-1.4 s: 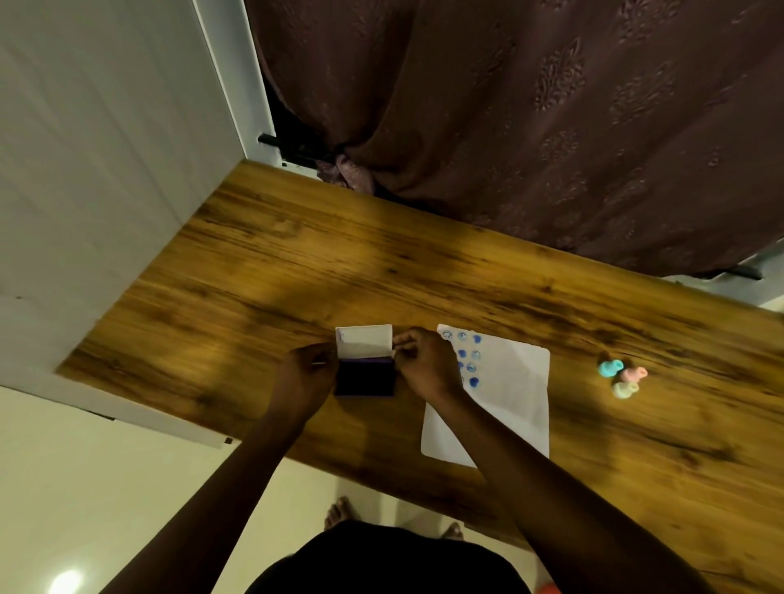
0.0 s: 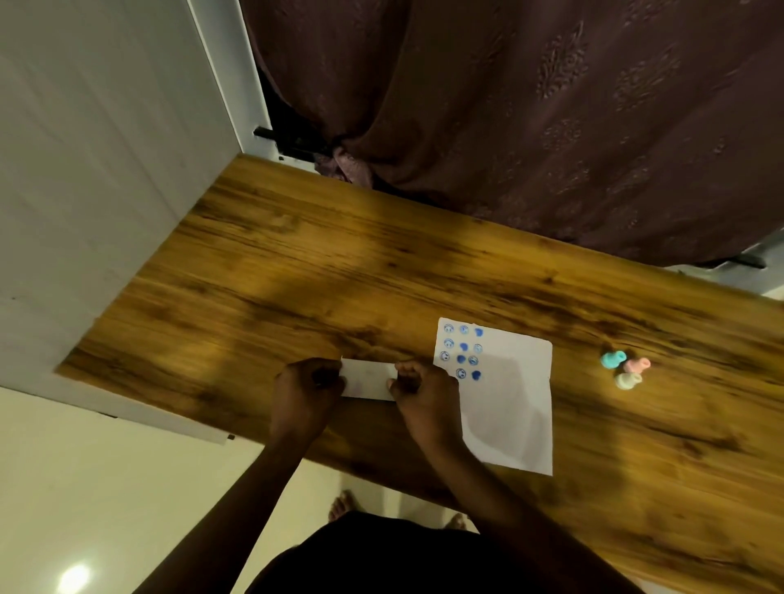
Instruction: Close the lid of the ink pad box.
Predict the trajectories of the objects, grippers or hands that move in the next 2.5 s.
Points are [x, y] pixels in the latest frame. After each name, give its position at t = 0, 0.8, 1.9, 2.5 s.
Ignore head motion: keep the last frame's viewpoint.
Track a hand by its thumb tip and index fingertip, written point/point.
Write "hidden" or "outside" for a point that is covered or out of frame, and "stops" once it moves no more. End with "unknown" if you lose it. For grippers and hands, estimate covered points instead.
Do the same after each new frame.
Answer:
ink pad box with white lid: [368, 380] [367, 383] [562, 392] [646, 431]
left hand: [343, 378]/[338, 366] [344, 383]/[339, 369] [532, 389]/[526, 360] [623, 423]/[614, 407]
right hand: [390, 378]/[397, 363] [388, 383]/[393, 371] [597, 403]/[608, 387] [677, 447]/[679, 427]

